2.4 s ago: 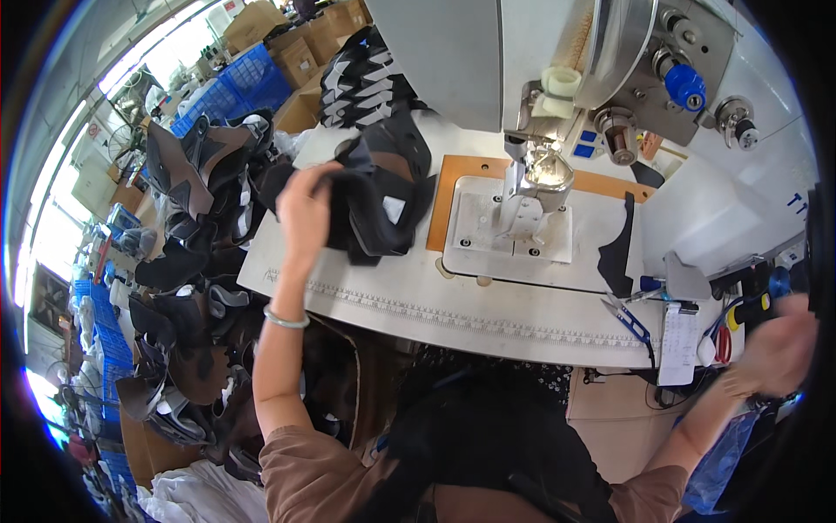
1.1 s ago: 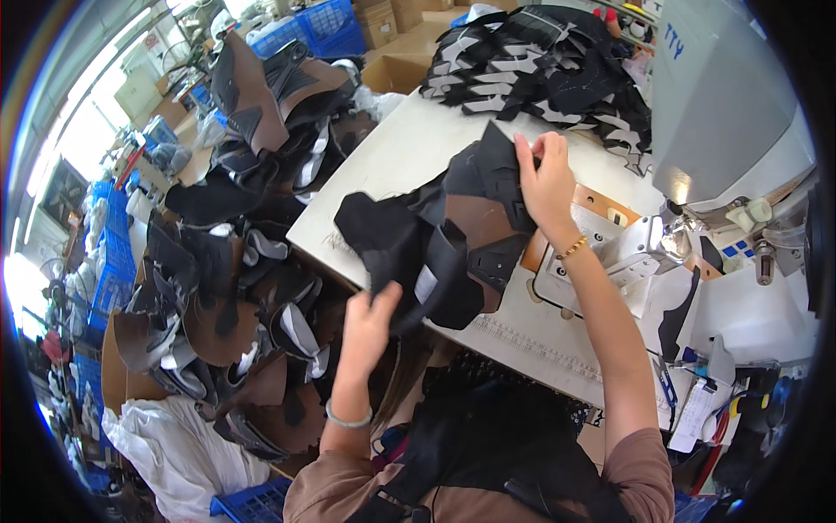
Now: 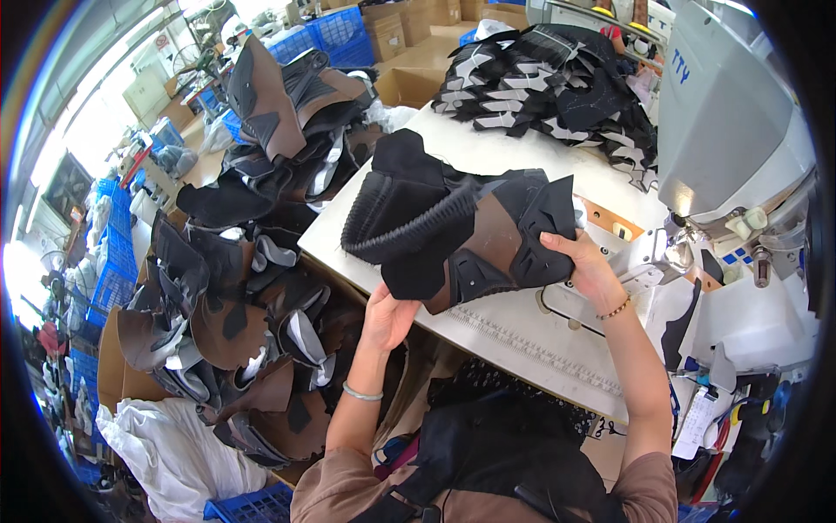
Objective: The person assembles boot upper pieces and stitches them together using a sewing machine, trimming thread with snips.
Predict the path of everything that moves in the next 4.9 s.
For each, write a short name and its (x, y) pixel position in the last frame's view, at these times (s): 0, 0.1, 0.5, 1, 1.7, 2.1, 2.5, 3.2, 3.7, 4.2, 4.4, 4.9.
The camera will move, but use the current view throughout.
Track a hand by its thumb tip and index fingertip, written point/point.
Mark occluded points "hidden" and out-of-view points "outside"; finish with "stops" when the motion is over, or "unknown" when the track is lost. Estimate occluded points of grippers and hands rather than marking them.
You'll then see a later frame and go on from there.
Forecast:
brown and black boot upper: (464, 229) (468, 235) (470, 226) (458, 264) (465, 245) (422, 228) (444, 219) (456, 218) (447, 232) (462, 230) (464, 217) (469, 225)
left hand: (399, 286)/(409, 261) (398, 289)/(410, 260) (430, 291)/(452, 268) (456, 297)/(480, 269) (478, 276)/(498, 250) (466, 259)/(480, 235) (469, 231)/(478, 209) (435, 256)/(438, 248) unknown
right hand: (544, 234)/(539, 223) (548, 237)/(541, 226) (560, 252)/(543, 233) (547, 243)/(540, 241) (477, 358)/(505, 287) (488, 279)/(498, 240) (504, 291)/(509, 254) (517, 283)/(526, 233) (463, 322)/(474, 275) (464, 330)/(462, 288) (468, 318)/(464, 277) (546, 200)/(558, 180)

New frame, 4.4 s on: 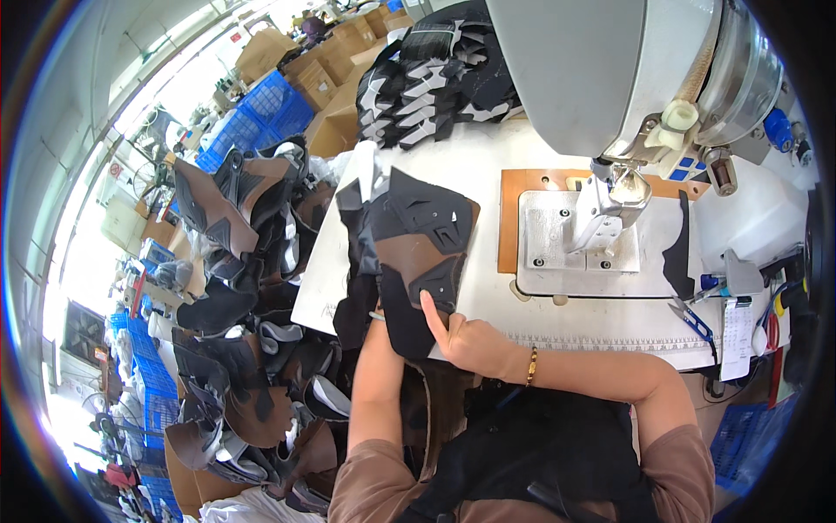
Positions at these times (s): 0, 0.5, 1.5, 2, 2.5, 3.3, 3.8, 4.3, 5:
brown and black boot upper: (408, 246) (424, 247) (446, 248) (440, 251) (433, 254) (381, 271) (401, 254) (394, 248) (413, 234)
right hand: (451, 334)/(427, 301) (468, 200)/(472, 175) (457, 172)/(451, 175) (440, 165)/(454, 173) (463, 194)/(460, 183) (416, 263)/(434, 292) (438, 186)/(455, 245) (436, 191)/(450, 248) (437, 233)/(459, 266)

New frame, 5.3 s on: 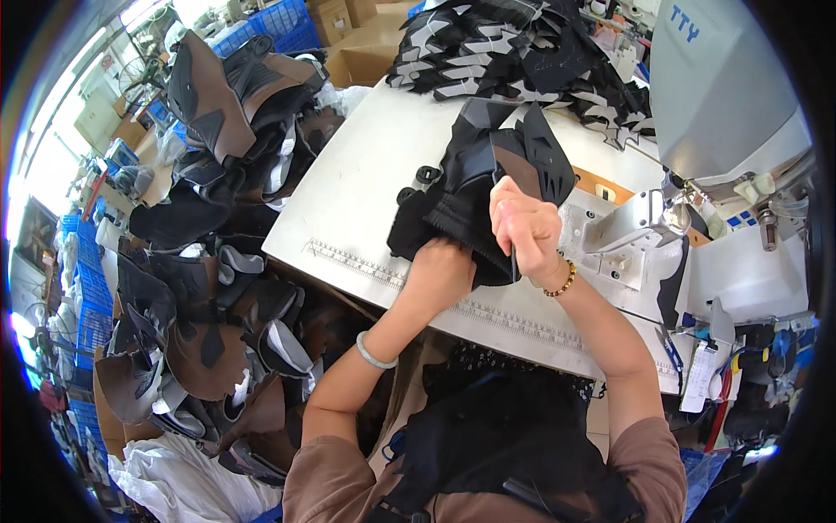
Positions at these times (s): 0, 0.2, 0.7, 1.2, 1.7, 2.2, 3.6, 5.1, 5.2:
brown and black boot upper: (481, 183) (483, 185) (479, 170) (477, 140) (452, 122) (497, 153) (556, 305) (601, 277) (602, 273)
left hand: (463, 260)/(460, 258) (444, 271)/(445, 268) (417, 193)/(403, 200) (441, 122)/(419, 114) (516, 135)/(498, 117) (490, 208)/(512, 199) (545, 496)/(576, 467) (623, 209)/(619, 207) (620, 220)/(617, 218)
right hand: (497, 213)/(510, 244) (482, 260)/(500, 264) (512, 224)/(495, 190) (480, 200)/(470, 177) (452, 156)/(447, 139) (542, 116)/(522, 125) (584, 256)/(579, 259) (662, 244)/(662, 261) (661, 244)/(661, 261)

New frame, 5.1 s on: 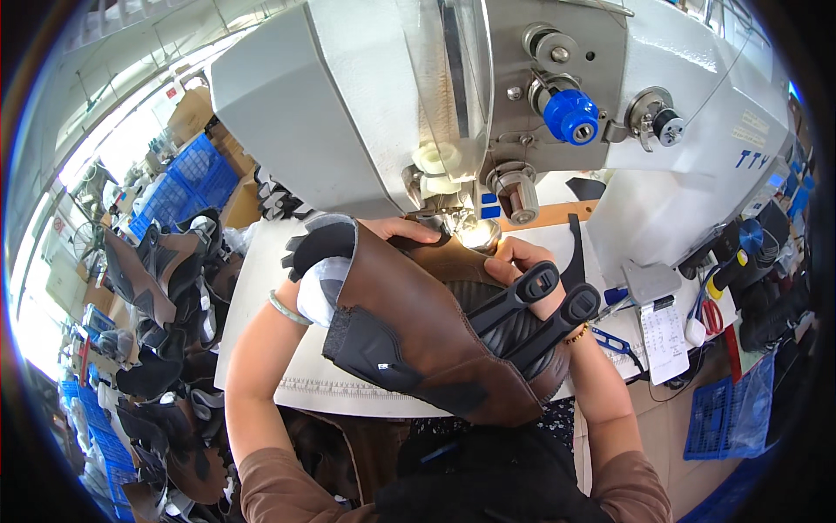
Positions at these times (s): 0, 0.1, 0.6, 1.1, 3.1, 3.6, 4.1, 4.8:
brown and black boot upper: (431, 327) (428, 323) (419, 317) (414, 317) (428, 307) (432, 315) (425, 311) (419, 304)
left hand: (428, 254)/(432, 251) (426, 267)/(432, 264) (413, 273)/(422, 270) (397, 270)/(407, 265) (442, 361)/(400, 333) (424, 349)/(377, 310) (372, 311)/(349, 273) (349, 274)/(345, 238)
right hand: (487, 262)/(502, 276) (486, 263)/(501, 277) (476, 274)/(495, 279) (476, 276)/(493, 283) (474, 266)/(472, 284) (469, 271)/(467, 285) (461, 284)/(472, 297) (460, 277)/(465, 283)

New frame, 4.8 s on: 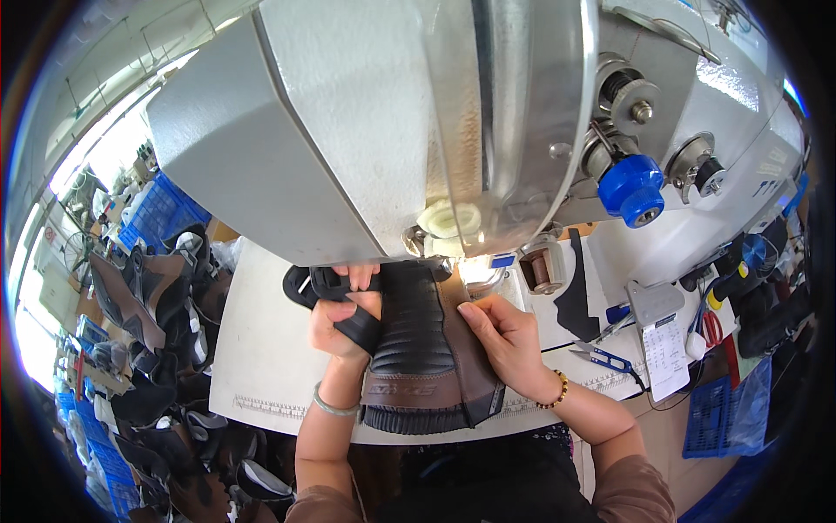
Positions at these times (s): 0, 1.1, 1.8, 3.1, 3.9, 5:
brown and black boot upper: (418, 343) (407, 331) (393, 318) (416, 313) (415, 305) (433, 293)
left hand: (342, 314)/(336, 273) (334, 237)/(353, 236) (445, 342)/(444, 299) (432, 351)/(456, 313) (435, 328)/(458, 299) (417, 304)/(457, 290)
right hand: (461, 312)/(466, 316) (448, 313)/(466, 323) (451, 330)/(458, 340) (495, 295)/(487, 304) (463, 245)/(454, 230) (476, 230)/(473, 211)

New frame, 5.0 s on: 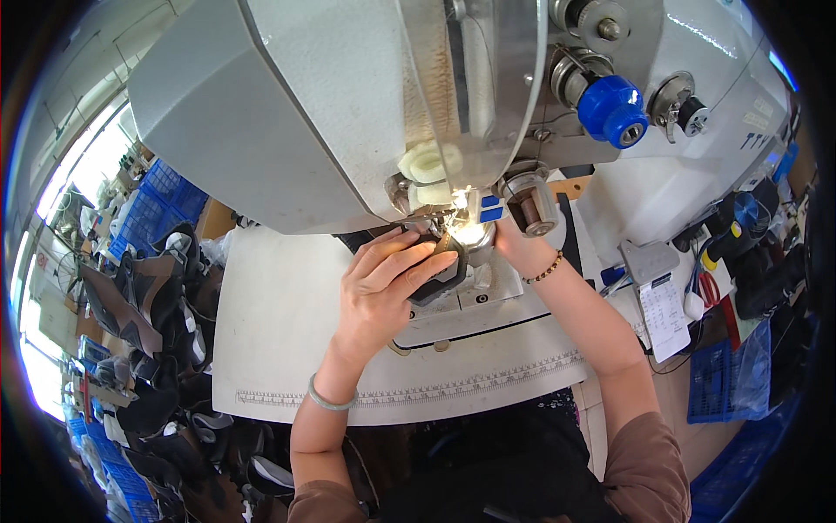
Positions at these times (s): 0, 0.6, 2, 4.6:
brown and black boot upper: (425, 261) (418, 259) hidden (444, 212)
left hand: (409, 274)/(448, 256) (398, 266)/(435, 252) (474, 498)/(452, 496) unknown
right hand: (462, 196)/(459, 177) (484, 193)/(479, 189) (545, 454)/(565, 460) (602, 345)/(606, 330)

